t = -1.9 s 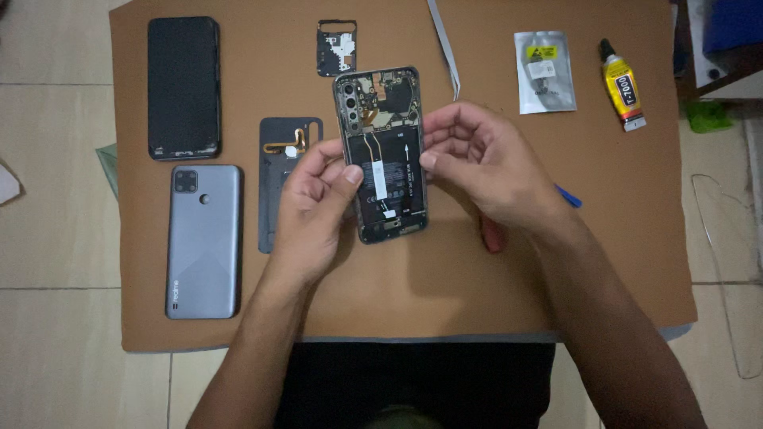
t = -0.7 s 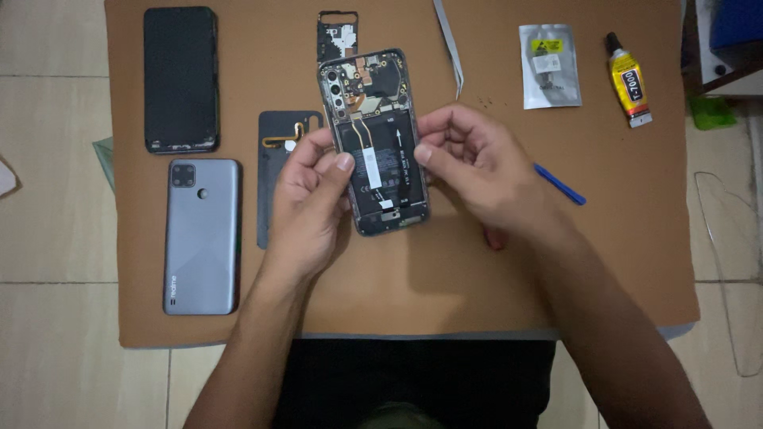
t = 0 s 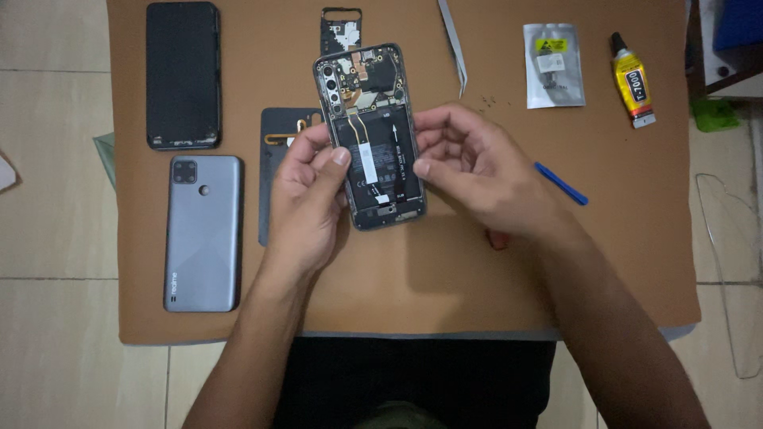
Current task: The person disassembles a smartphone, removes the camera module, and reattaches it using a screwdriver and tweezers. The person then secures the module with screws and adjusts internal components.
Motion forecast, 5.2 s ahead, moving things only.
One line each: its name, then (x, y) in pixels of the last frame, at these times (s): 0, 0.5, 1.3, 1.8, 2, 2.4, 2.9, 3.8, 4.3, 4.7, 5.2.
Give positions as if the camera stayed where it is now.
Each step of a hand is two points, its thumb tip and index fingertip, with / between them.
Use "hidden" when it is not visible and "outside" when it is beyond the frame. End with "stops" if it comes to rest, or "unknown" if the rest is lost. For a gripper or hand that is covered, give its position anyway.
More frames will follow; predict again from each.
opened smartphone with exposed battery and board: (371, 137) (369, 137) (381, 146) (399, 164) (400, 164) (401, 165) (403, 165) (406, 167) (402, 169) (403, 170) (401, 176)
left hand: (341, 153)/(345, 129) (340, 153)/(345, 130) (350, 161)/(353, 137) (366, 175)/(372, 152) (369, 178)/(375, 154) (372, 178)/(380, 153) (374, 180)/(380, 154) (379, 181)/(385, 153) (372, 181)/(378, 158) (372, 182)/(380, 158) (376, 183)/(377, 168)
right hand: (418, 167)/(407, 130) (418, 175)/(405, 129) (450, 142)/(441, 133) (429, 149)/(422, 125) (430, 148)/(420, 128) (429, 148)/(424, 129) (430, 143)/(420, 124) (434, 143)/(426, 124) (438, 135)/(427, 130) (429, 145)/(424, 137) (419, 153)/(414, 134)

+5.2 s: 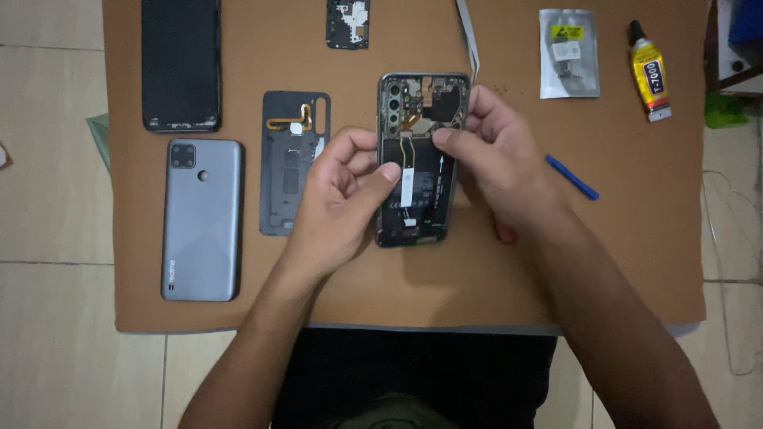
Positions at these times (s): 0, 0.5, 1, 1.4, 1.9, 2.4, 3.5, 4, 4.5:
opened smartphone with exposed battery and board: (420, 160) (391, 183) (391, 184) (384, 192) (388, 189) (393, 179) (405, 181) stops
blue plastic pry tool: (572, 178) (572, 178) (572, 178) (572, 178) (572, 178) hidden (444, 144) (433, 150) (443, 148)
left hand: (393, 167)/(394, 150) (376, 154)/(367, 163) (401, 162)/(387, 138) (399, 164)/(395, 141) (398, 162)/(392, 134) (372, 134)/(381, 115) (401, 187)/(404, 148) (400, 191)/(407, 147) (401, 198)/(408, 151)
right hand: (441, 133)/(435, 110) (417, 161)/(408, 134) (419, 159)/(408, 137) (411, 168)/(404, 150) (433, 148)/(431, 149) (566, 165)/(564, 158) (443, 150)/(443, 138) (438, 158)/(437, 148) (445, 154)/(441, 141)

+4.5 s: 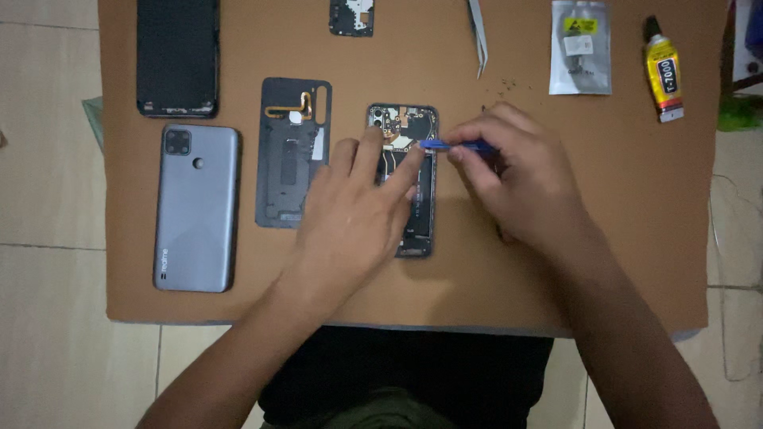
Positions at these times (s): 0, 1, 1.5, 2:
blue plastic pry tool: (453, 145) (564, 144) (592, 159) (631, 180)
small black and silver motherboard cover: (352, 13) (352, 13) outside (458, 124)
left hand: (406, 196)/(414, 147) (356, 68)/(347, 37) outside (440, 108)/(433, 75)
right hand: (453, 151)/(450, 138) (574, 150)/(583, 137) (583, 142)/(587, 133) (463, 127)/(450, 79)

